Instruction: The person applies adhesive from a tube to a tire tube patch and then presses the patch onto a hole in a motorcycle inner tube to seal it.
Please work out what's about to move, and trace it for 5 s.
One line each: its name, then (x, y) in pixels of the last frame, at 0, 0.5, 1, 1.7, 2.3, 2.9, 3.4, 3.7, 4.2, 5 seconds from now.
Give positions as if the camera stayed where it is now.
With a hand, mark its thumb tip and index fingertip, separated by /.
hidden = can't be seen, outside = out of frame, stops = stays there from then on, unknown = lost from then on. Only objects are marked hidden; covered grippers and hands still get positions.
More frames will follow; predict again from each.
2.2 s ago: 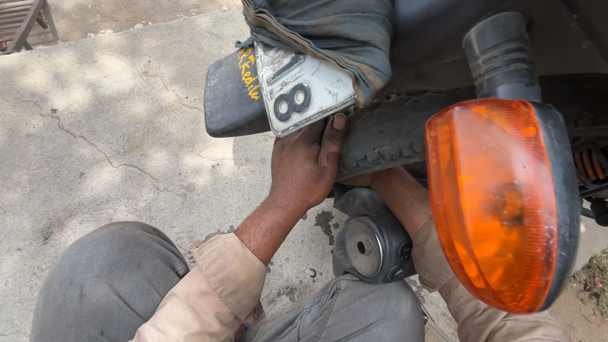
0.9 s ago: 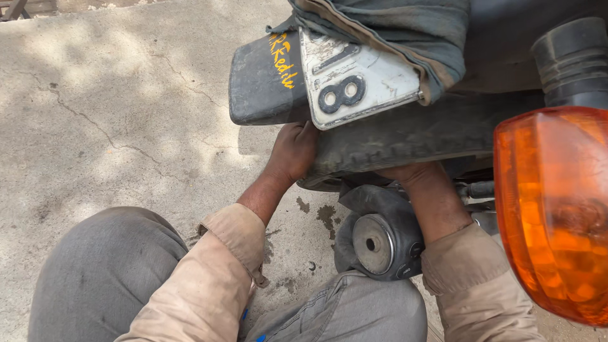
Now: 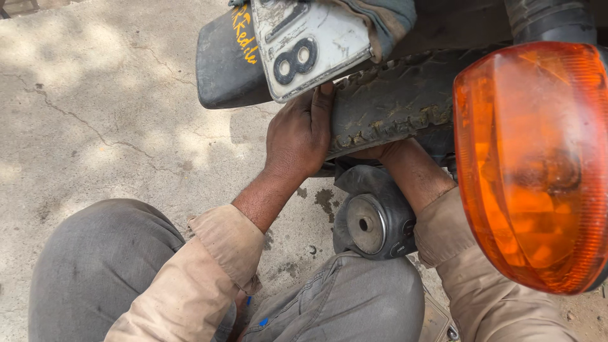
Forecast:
black motorcycle rear tire: (399, 106) (396, 111) (400, 112) (423, 111) (410, 111) (395, 119) (397, 112) (415, 105) (416, 113) (397, 113)
left hand: (325, 94)/(326, 102) (287, 105)/(301, 115) (310, 104)/(315, 111) (297, 113)/(308, 125) (318, 107)/(318, 115) (295, 108)/(309, 114) (310, 107)/(321, 113) (361, 100)/(356, 91) (302, 104)/(314, 115) (313, 94)/(325, 101)
right hand: (364, 88)/(329, 89) (445, 70)/(407, 61) (338, 113)/(330, 94) (477, 54)/(430, 38) (343, 110)/(325, 96) (468, 48)/(423, 31) (374, 88)/(352, 84) (370, 82)/(340, 80) (433, 75)/(400, 63) (368, 92)/(339, 99)

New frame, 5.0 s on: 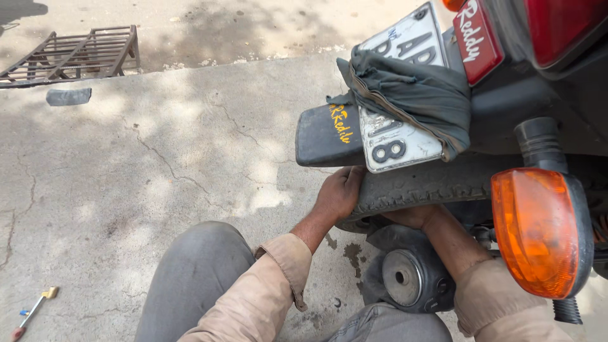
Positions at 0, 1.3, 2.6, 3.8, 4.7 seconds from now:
black motorcycle rear tire: (423, 186) (411, 194) (438, 190) (434, 185) (455, 189)
left hand: (359, 164)/(364, 170) (382, 171)/(386, 165) (370, 171)/(370, 175) (341, 171)/(345, 172) (365, 175)/(368, 169)
right hand: (399, 168)/(374, 169) (408, 165)/(378, 164) (385, 198)/(374, 182) (465, 169)/(426, 150) (460, 168)/(417, 148)

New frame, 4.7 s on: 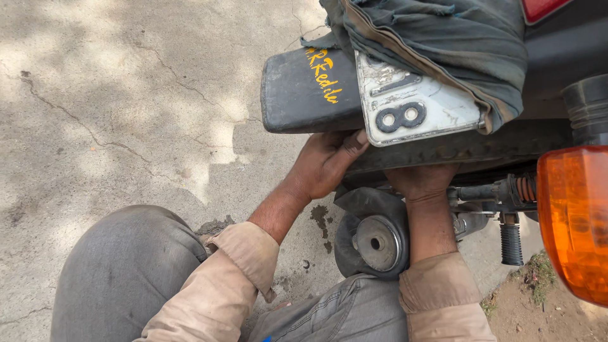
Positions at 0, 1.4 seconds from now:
black motorcycle rear tire: (442, 152) (415, 171)
left hand: (349, 138)/(351, 130) (335, 139)/(335, 136)
right hand: (448, 128)/(403, 106) (334, 209)/(354, 196)

